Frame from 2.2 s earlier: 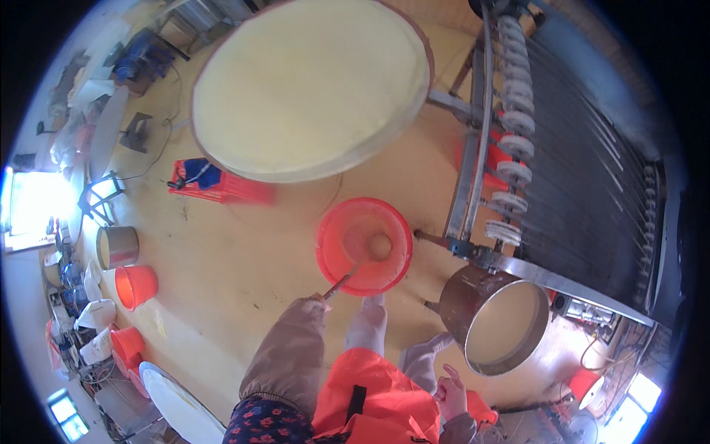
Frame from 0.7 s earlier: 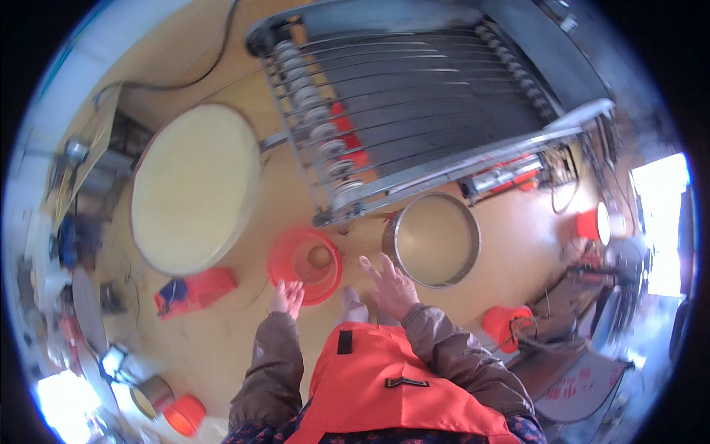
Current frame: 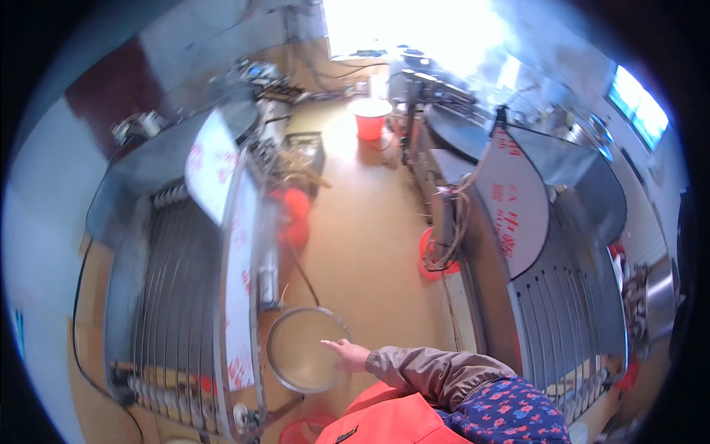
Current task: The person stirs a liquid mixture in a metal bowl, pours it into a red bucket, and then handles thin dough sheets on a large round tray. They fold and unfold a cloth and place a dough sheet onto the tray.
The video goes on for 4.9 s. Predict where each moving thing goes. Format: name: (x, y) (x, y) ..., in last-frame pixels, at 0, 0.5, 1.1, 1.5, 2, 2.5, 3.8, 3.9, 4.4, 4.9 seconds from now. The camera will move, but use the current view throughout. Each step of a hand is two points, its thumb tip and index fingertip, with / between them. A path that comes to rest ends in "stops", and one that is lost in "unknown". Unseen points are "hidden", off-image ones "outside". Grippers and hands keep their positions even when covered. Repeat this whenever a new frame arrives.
left hand: (305, 410)/(304, 411) (368, 298)/(366, 299) (426, 252)/(423, 251) (450, 233)/(447, 231) (356, 203)/(352, 204) (331, 182)/(329, 184) (317, 86)/(316, 88) (316, 87)/(314, 88) (298, 88)/(297, 90) (254, 73)/(250, 72)
right hand: (336, 367)/(324, 340) (394, 295)/(393, 262) (401, 217)/(409, 196) (417, 191)/(426, 176) (408, 164)/(415, 152) (393, 125)/(400, 120) (345, 74)/(344, 73) (343, 74)/(343, 73) (327, 67)/(325, 67) (319, 62)/(319, 63)

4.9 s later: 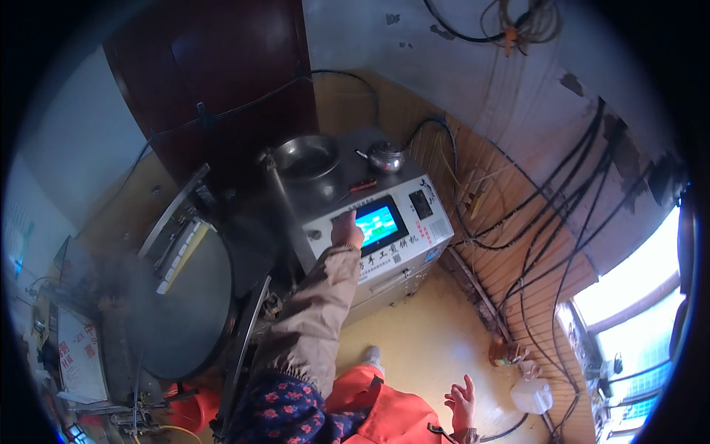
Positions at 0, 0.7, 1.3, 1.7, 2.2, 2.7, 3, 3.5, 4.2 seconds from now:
wide metal scraper with red handle: (347, 191) (351, 192) (408, 301) (411, 363) (457, 419) (478, 398) (480, 392) (461, 412) (461, 419)
left hand: (354, 226)/(352, 212) (381, 211)/(381, 211) (435, 294)/(433, 297) (426, 362)/(413, 369) (442, 397)/(437, 389) (461, 397)/(465, 392) (459, 395)/(463, 393) (456, 407)/(458, 402) (452, 411)/(459, 403)
right hand: (454, 390)/(466, 376) (459, 267)/(460, 254) (362, 265)/(347, 261) (373, 343)/(351, 328) (410, 404)/(368, 405) (391, 377)/(423, 418) (411, 369)/(429, 406) (427, 360)/(395, 394) (456, 382)/(402, 402)

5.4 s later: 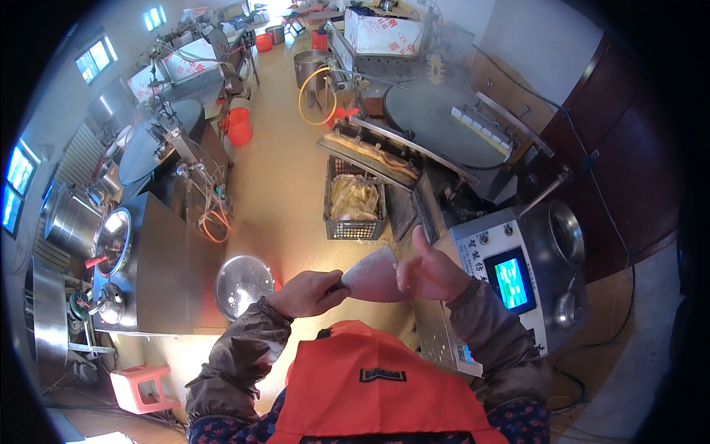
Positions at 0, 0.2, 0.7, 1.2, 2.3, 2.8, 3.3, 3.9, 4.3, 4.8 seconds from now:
wide metal scraper with red handle: (371, 279) (371, 282) (372, 289) (371, 291) (385, 277) (382, 281) (367, 283) (403, 271) (441, 240) (456, 209)
left hand: (346, 295)/(339, 289) (345, 298)/(337, 291) (342, 299)/(337, 293) (340, 297)/(335, 291) (361, 297)/(354, 296) (358, 300)/(351, 300) (343, 300)/(338, 302) (378, 283)/(370, 283) (421, 248)/(416, 255) (439, 213)/(430, 219)
right hand: (420, 227)/(404, 284) (424, 229)/(398, 283) (415, 230)/(417, 283) (409, 234)/(400, 292) (439, 217)/(423, 262) (438, 228)/(399, 253) (448, 237)/(430, 264) (457, 240)/(427, 251) (496, 212)/(465, 219) (497, 219)/(473, 226)

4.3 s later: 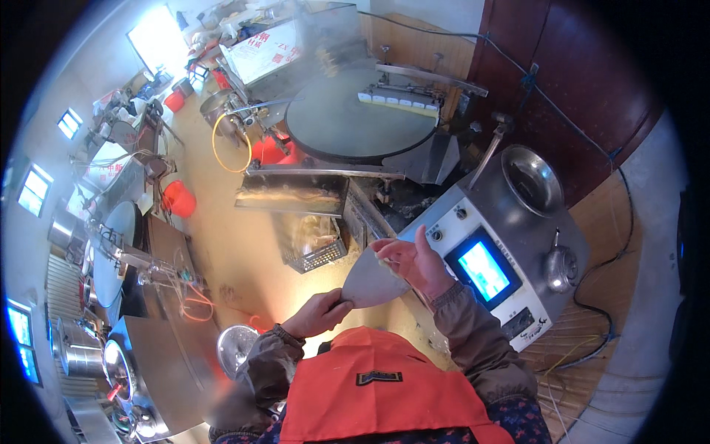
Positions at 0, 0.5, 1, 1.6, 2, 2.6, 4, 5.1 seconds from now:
wide metal scraper with red handle: (369, 283) (372, 248) (296, 114) (323, 155) (313, 159) (342, 135) hidden hidden
left hand: (349, 304)/(348, 311) (354, 258)/(347, 268) (285, 131)/(291, 124) (301, 163)/(313, 155) (296, 161)/(300, 161) (310, 151)/(324, 146) (311, 304)/(306, 296) (112, 387)/(110, 385)
right hand: (422, 227)/(383, 256) (430, 226)/(409, 240) (432, 242)/(404, 248) (418, 247)/(391, 251) (414, 237)/(387, 240) (451, 237)/(424, 232) (410, 281)/(392, 300) (258, 318)/(258, 336)

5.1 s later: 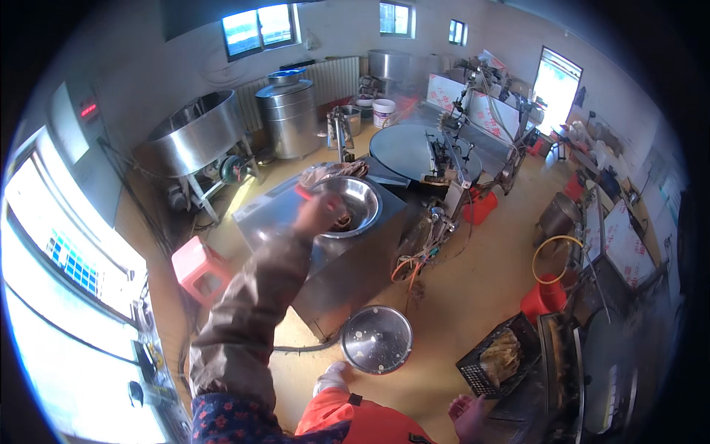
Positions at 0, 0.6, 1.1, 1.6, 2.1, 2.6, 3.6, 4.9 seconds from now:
ragged brown cloth: (335, 172) (352, 172) (320, 153) (250, 92) (475, 253) (516, 367) (526, 417) outside
long ragged brown cloth: (324, 174) (347, 172) (315, 153) (247, 96) (469, 256) (508, 374) (477, 385) (443, 430)
left hand: (340, 212)/(337, 206) (354, 177)/(346, 176) (305, 144)/(301, 145) (232, 82)/(242, 76) (435, 205)/(463, 189) (512, 316)/(521, 318) (498, 331)/(504, 330) (461, 406)/(462, 410)
right hand: (483, 396)/(463, 400) (449, 410)/(429, 402) (452, 393)/(432, 387) (455, 372)/(436, 370) (431, 327)/(486, 302) (479, 407)/(498, 394) outside/(569, 427) outside

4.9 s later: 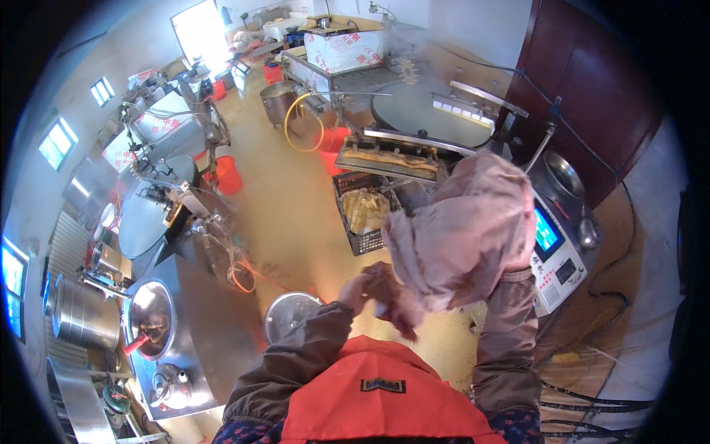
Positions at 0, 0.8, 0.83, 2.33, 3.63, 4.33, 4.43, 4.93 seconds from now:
ragged brown cloth: (464, 235) (445, 293) (441, 293) (406, 309) (432, 301) (426, 299) (427, 297) (458, 281)
long ragged brown cloth: (393, 300) (322, 229) (319, 228) (355, 269) (373, 270) (350, 247) (347, 245) (349, 226)
left hand: (375, 275)/(382, 273) (296, 202)/(306, 198) (296, 202)/(306, 199) (324, 250)/(326, 242) (305, 265)/(309, 265) (287, 224)/(288, 207) (280, 222)/(279, 199) (274, 204)/(273, 185)
right hand: (525, 188)/(496, 175) (459, 243)/(452, 245) (454, 245)/(449, 245) (418, 244)/(411, 240) (452, 242)/(450, 236) (445, 243)/(445, 240) (448, 240)/(447, 231) (452, 234)/(449, 227)

